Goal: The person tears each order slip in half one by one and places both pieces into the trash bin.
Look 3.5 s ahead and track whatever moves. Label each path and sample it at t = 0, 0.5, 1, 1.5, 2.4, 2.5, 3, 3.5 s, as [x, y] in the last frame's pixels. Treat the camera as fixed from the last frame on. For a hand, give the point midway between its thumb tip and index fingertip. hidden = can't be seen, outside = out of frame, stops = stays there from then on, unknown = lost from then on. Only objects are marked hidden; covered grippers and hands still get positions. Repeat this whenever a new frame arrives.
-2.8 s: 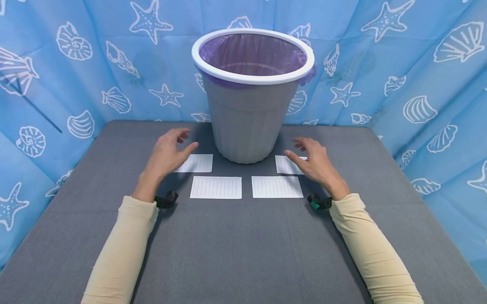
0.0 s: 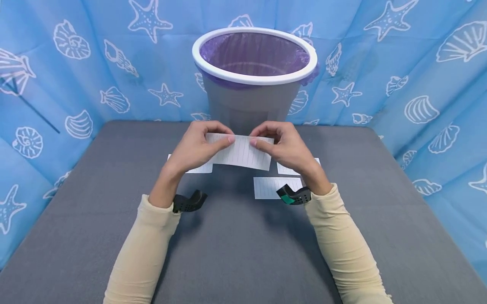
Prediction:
white lined order slip: [242, 152] [252, 151] [253, 153] [250, 156] [248, 149] [248, 147] [269, 149] [271, 145]
left hand: [240, 140] [255, 136] [256, 137] [253, 137] [244, 131] [241, 130] [226, 124] [226, 121]
right hand: [255, 141] [262, 136] [260, 138] [259, 140] [265, 136] [267, 135] [275, 132] [279, 129]

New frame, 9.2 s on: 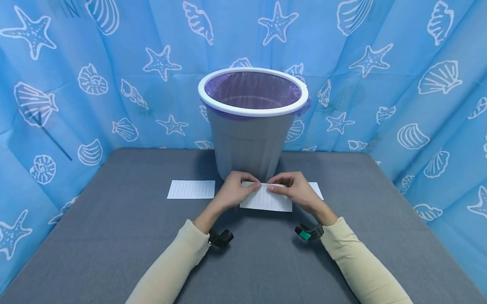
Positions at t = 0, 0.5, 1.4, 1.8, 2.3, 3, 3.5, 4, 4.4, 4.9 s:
white lined order slip: [266, 198] [255, 174] [251, 177] [248, 176] [244, 169] [242, 167] [242, 164] [265, 170] [268, 169] [274, 166]
left hand: [265, 185] [255, 162] [252, 162] [249, 162] [243, 158] [236, 156] [233, 155] [231, 155] [230, 152] [221, 146]
right hand: [272, 186] [264, 163] [259, 165] [258, 164] [259, 163] [268, 158] [269, 158] [272, 156] [274, 155] [280, 152]

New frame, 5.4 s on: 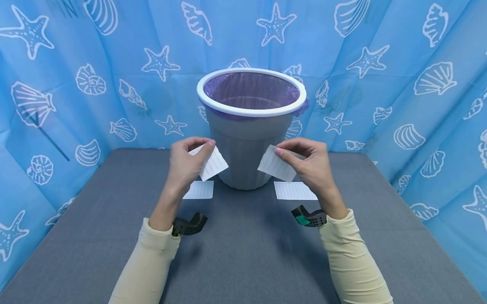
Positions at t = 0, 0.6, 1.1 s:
white lined order slip: [276, 165] [297, 135] [313, 66]
left hand: [218, 143] [201, 103] [207, 33]
right hand: [282, 151] [305, 117] [319, 44]

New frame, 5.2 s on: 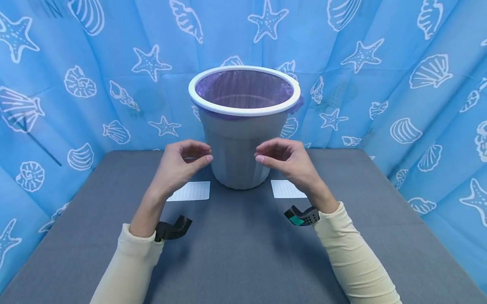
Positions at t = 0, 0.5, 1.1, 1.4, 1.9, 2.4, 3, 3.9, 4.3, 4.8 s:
white lined order slip: [189, 191] [189, 191] [189, 191] [189, 191] [189, 191] [196, 200] [202, 210] [206, 217] [208, 217] [214, 213]
left hand: [216, 154] [207, 164] [176, 176] [174, 185] [177, 190] [192, 199] [197, 205] [200, 203] [209, 205] [218, 200]
right hand: [263, 156] [255, 167] [239, 182] [232, 192] [225, 200] [218, 197] [216, 203] [217, 207] [218, 205] [220, 199]

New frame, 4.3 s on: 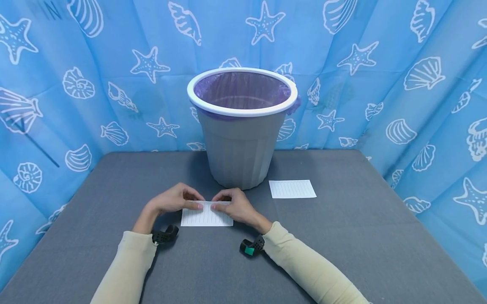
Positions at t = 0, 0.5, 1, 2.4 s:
white lined order slip: [207, 215] [213, 211] [227, 193] [237, 170]
left hand: [208, 206] [217, 201] [232, 180] [235, 152]
right hand: [216, 206] [219, 199] [231, 180] [249, 156]

